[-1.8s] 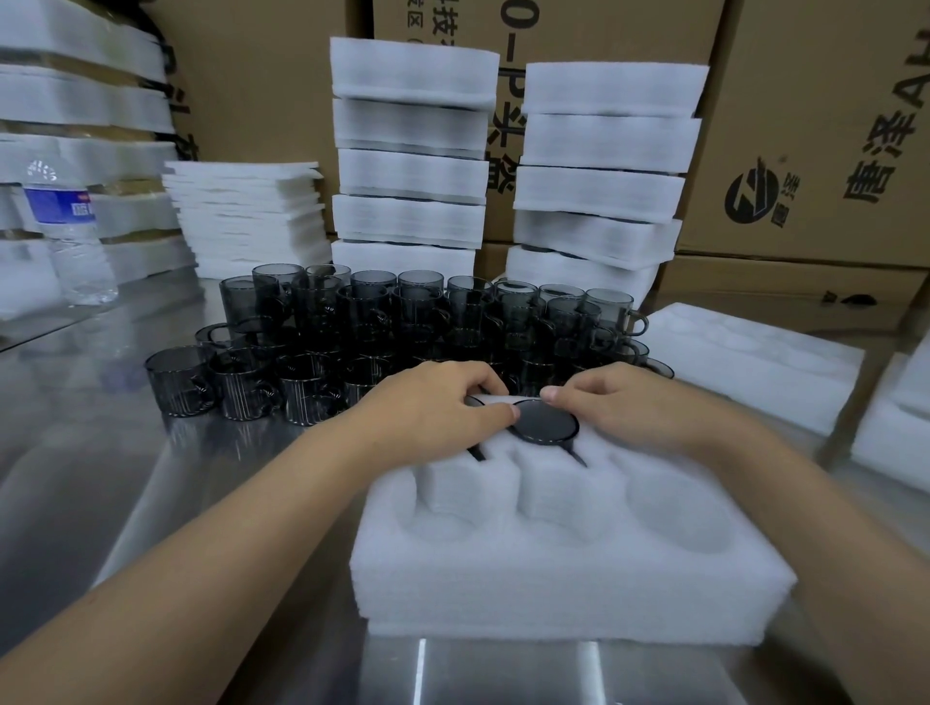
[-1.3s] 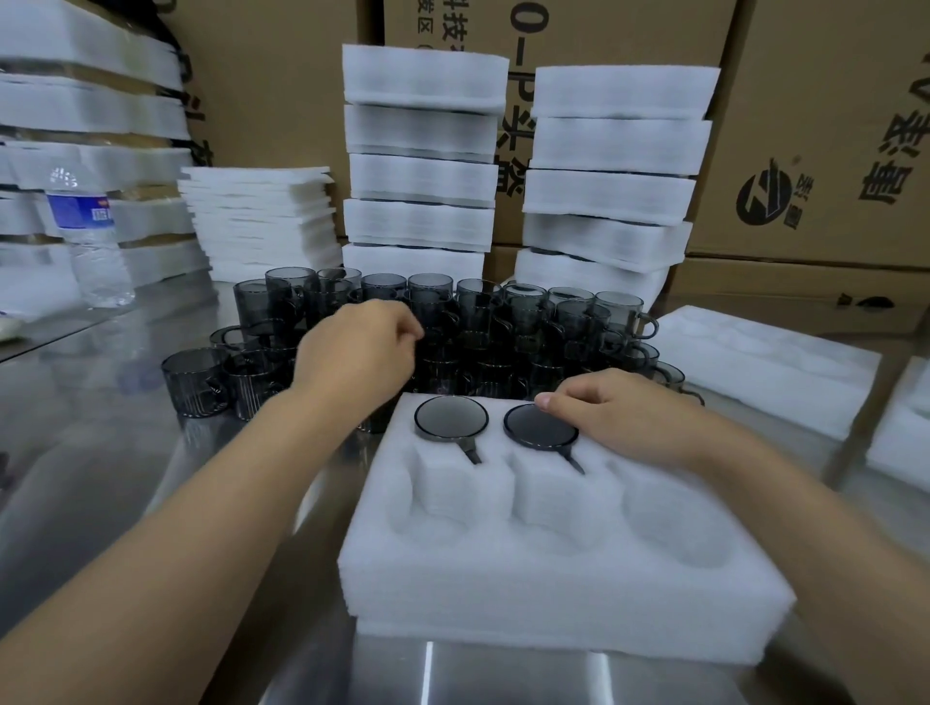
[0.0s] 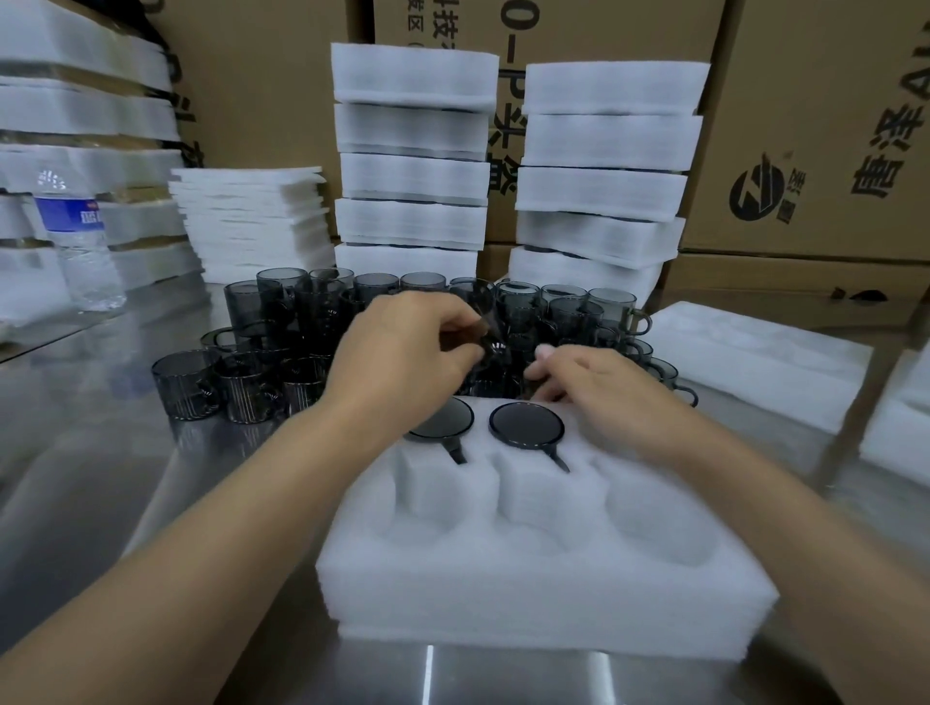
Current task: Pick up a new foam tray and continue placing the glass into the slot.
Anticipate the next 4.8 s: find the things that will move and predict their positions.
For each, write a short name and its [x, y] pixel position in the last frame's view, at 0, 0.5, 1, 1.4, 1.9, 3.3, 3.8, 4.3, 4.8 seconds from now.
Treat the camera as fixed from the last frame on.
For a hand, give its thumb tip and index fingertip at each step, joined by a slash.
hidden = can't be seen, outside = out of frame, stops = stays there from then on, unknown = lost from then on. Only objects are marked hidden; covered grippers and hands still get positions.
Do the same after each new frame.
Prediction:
smoky glass mug: [465, 342] [518, 366] [516, 353] [525, 351] [527, 349] [555, 375] [617, 395] [621, 408] [617, 418]
left hand: [480, 344]/[488, 325] [504, 385]/[519, 373] [526, 394]/[505, 307] [535, 400]/[514, 308] [540, 397]/[515, 322] [561, 397]/[528, 309] [519, 401]/[523, 360] [522, 400]/[530, 369] [522, 401]/[532, 375]
right hand: [533, 340]/[520, 382] [536, 329]/[526, 355] [543, 338]/[524, 337] [546, 333]/[533, 332] [550, 324]/[526, 340] [539, 370]/[547, 343] [595, 377]/[575, 360] [595, 399]/[580, 376] [595, 421]/[576, 397]

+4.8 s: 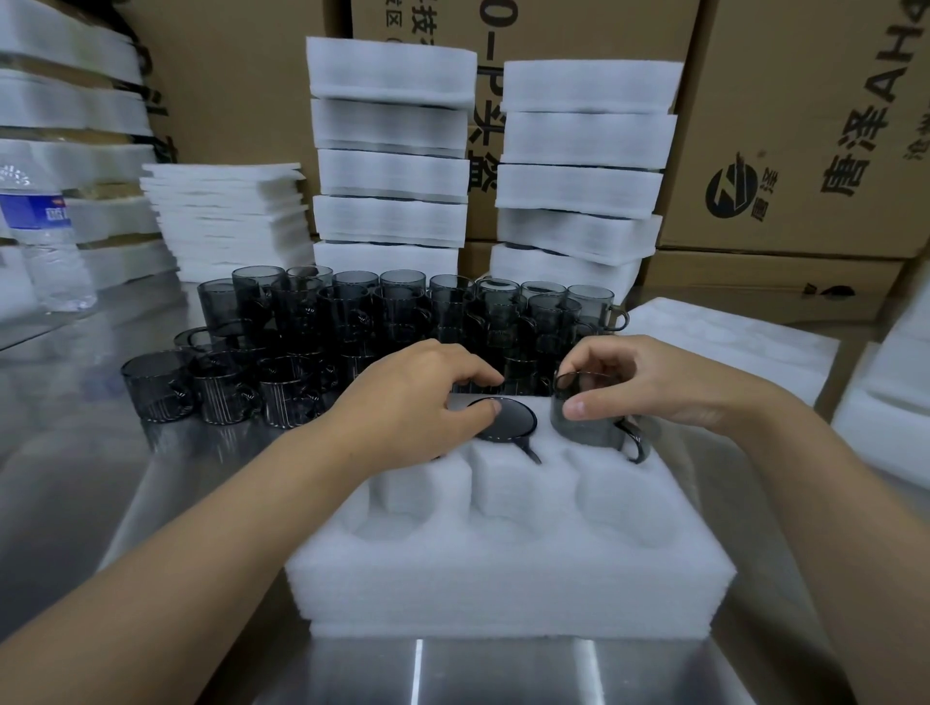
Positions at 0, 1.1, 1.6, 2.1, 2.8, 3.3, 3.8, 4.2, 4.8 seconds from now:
smoky glass mug: [288, 391] [288, 391] [288, 391] [292, 398] [391, 325] [465, 348] [484, 324] [483, 329] [480, 331]
left hand: [500, 397]/[510, 371] [500, 399]/[511, 387] [344, 363]/[311, 355] [339, 423]/[297, 397] [425, 334]/[396, 315] [489, 394]/[484, 345] [485, 397]/[476, 253] [507, 414]/[480, 272] [509, 414]/[483, 285]
right hand: [570, 415]/[553, 392] [529, 409]/[540, 423] [522, 405]/[551, 425] [525, 410]/[548, 425] [522, 387]/[537, 404] [494, 317]/[486, 331] [510, 328]/[509, 311] [508, 339]/[505, 312] [505, 337]/[502, 315]

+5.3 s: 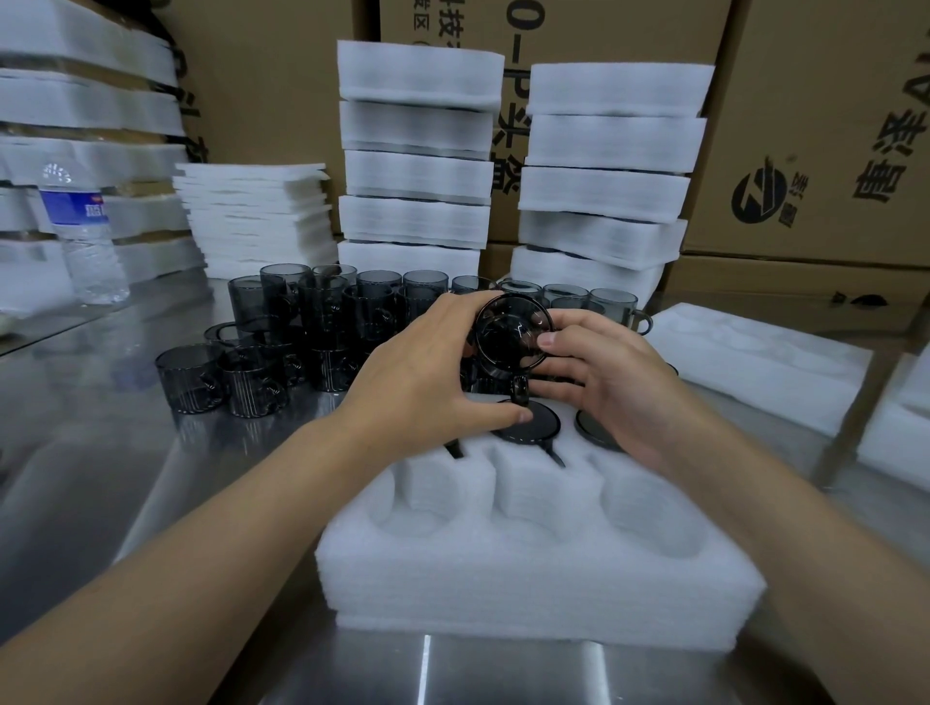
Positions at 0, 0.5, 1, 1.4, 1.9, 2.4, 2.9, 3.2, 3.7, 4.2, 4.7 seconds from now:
smoky glass mug: [511, 336] [517, 339] [454, 410] [411, 464] [413, 471] [415, 477] [413, 487] [418, 488] [421, 492] [428, 483] [428, 483]
left hand: [535, 417]/[511, 292] [509, 401]/[531, 308] [387, 389]/[440, 379] [399, 423]/[437, 426] [365, 410]/[422, 392] [360, 485]/[441, 389] [360, 502]/[432, 400] [361, 505]/[433, 396] [370, 502]/[436, 390] [303, 311]/[280, 317] [287, 386]/[265, 368]
right hand: [533, 343]/[524, 321] [538, 326]/[511, 288] [444, 413]/[447, 358] [395, 501]/[397, 409] [404, 505]/[381, 408] [401, 513]/[379, 411] [399, 469]/[387, 403] [428, 442]/[452, 371] [418, 463]/[438, 384] [424, 454]/[434, 386] [427, 451]/[435, 387]

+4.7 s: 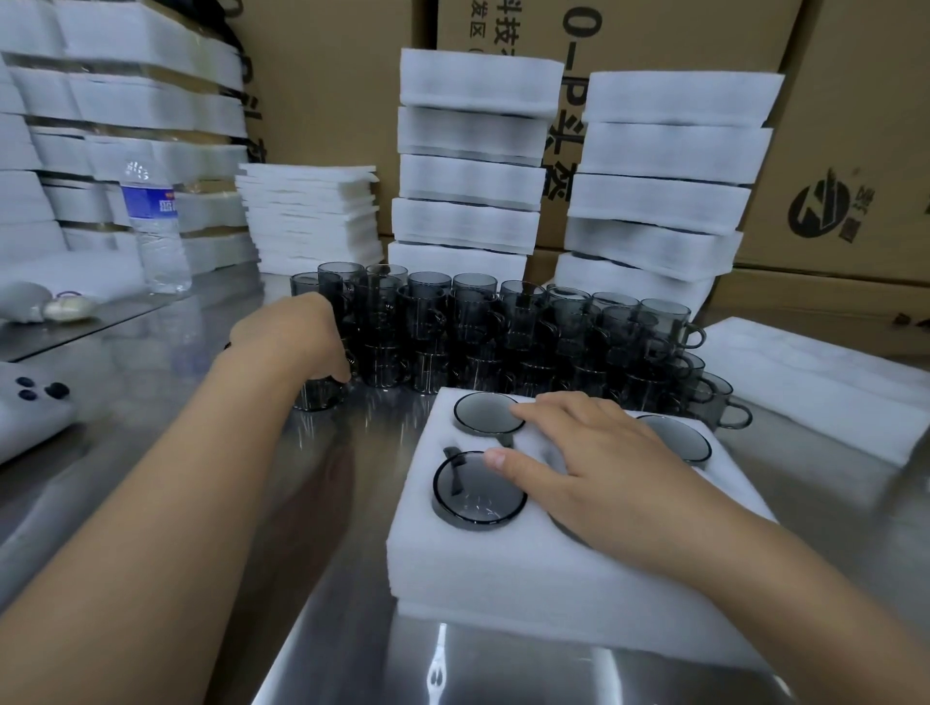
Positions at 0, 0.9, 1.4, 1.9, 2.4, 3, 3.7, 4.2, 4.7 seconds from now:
smoky glass mug: [315, 378] [344, 390] [391, 389] [514, 294] [613, 346] [607, 354] [591, 344] [578, 331] [600, 359]
left hand: [343, 379]/[323, 361] [367, 407]/[358, 397] [405, 412]/[400, 388] [522, 339]/[505, 341] [550, 386]/[557, 390] [609, 409]/[572, 319] [602, 390]/[583, 299] [592, 370]/[572, 286] [571, 347]/[572, 269]
right hand: [492, 450]/[491, 389] [492, 460]/[489, 403] [497, 453]/[496, 401] [584, 333]/[571, 337] [597, 336]/[588, 334] [598, 324]/[585, 323] [626, 305]/[590, 302] [611, 329]/[585, 303] [622, 346]/[597, 317]

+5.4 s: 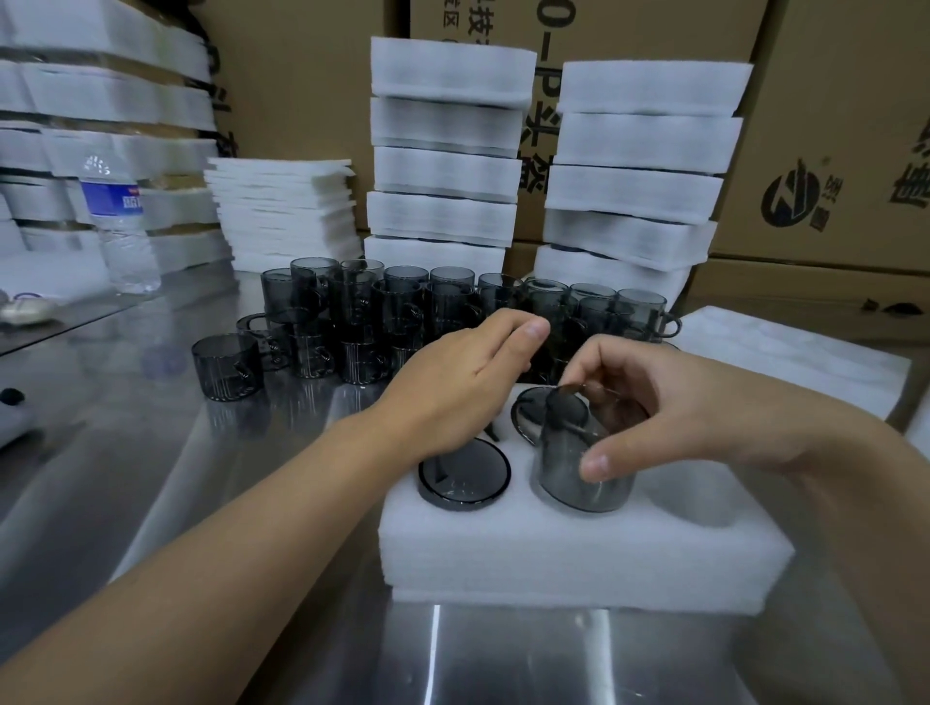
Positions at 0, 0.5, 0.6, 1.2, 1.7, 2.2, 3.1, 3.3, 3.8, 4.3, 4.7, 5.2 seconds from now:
white six-slot foam tray: [577, 494] [577, 494] [577, 494] [577, 494] [577, 494] [577, 494] [577, 494] [577, 494] [577, 494] [540, 475] [520, 466] [519, 469]
smoky glass mug: [464, 474] [464, 474] [464, 474] [464, 474] [464, 474] [464, 474] [464, 474] [464, 474] [464, 474] [433, 452] [420, 447] [418, 448]
smoky glass mug: [587, 449] [579, 460] [576, 464] [579, 471] [576, 478] [575, 479] [568, 478] [568, 478] [568, 478] [536, 460] [512, 451] [513, 453]
smoky glass mug: [228, 366] [228, 366] [228, 366] [228, 366] [228, 366] [228, 366] [239, 367] [254, 375] [337, 401] [462, 287] [514, 316] [541, 348]
left hand: [537, 318]/[552, 321] [546, 323]/[549, 339] [550, 330]/[548, 350] [563, 430]/[542, 364] [550, 473]/[548, 377] [552, 464]/[548, 369] [285, 379]/[208, 334] [276, 391]/[216, 351] [363, 425]/[332, 370] [493, 320]/[447, 245] [536, 360]/[516, 273] [536, 395]/[546, 286]
right hand: [589, 486]/[564, 409] [558, 509]/[564, 412] [557, 529]/[560, 424] [578, 424]/[550, 384] [556, 466]/[533, 388] [545, 455]/[535, 388] [536, 450]/[534, 387] [538, 450]/[533, 386] [541, 454]/[531, 390] [511, 437]/[511, 378] [498, 411]/[516, 324] [530, 395]/[531, 308]

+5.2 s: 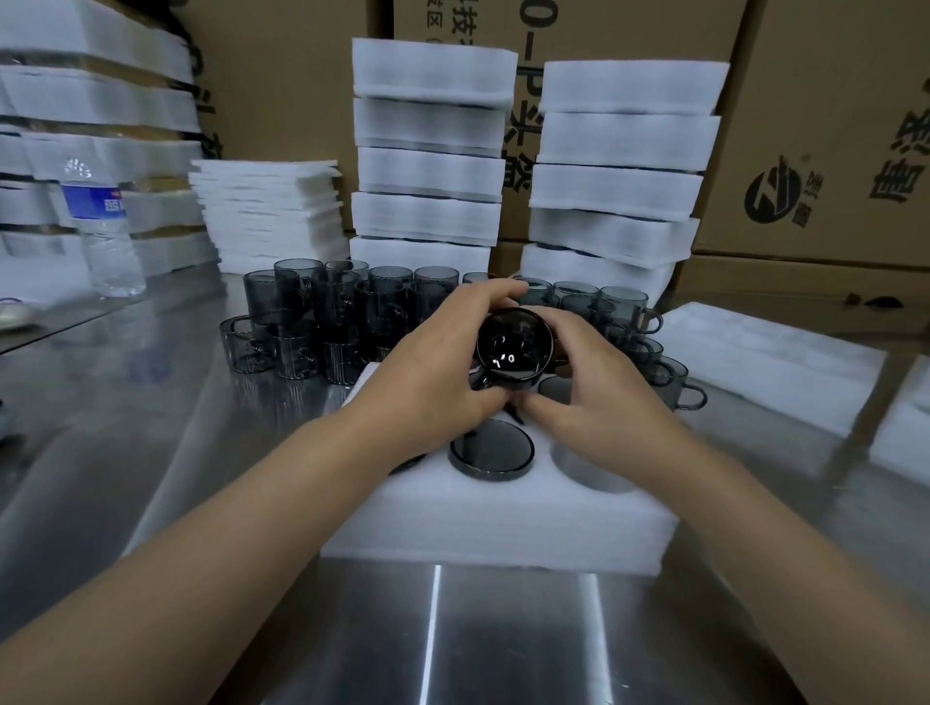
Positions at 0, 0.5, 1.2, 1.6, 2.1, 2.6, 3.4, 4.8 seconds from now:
smoky glass mug: [513, 346] [523, 342] [549, 348] [540, 360] [535, 361] [596, 416] [599, 448] [594, 458]
left hand: [515, 393]/[522, 285] [522, 383]/[523, 280] [492, 358]/[495, 343] [479, 348]/[492, 334] [485, 344]/[497, 316] [500, 375]/[504, 341] [530, 388]/[532, 370] [517, 419]/[573, 435]
right hand: [510, 393]/[510, 307] [523, 385]/[519, 282] [513, 391]/[533, 288] [502, 403]/[512, 301] [517, 409]/[510, 315] [581, 412]/[558, 395] [570, 423]/[535, 397] [777, 397]/[806, 361]

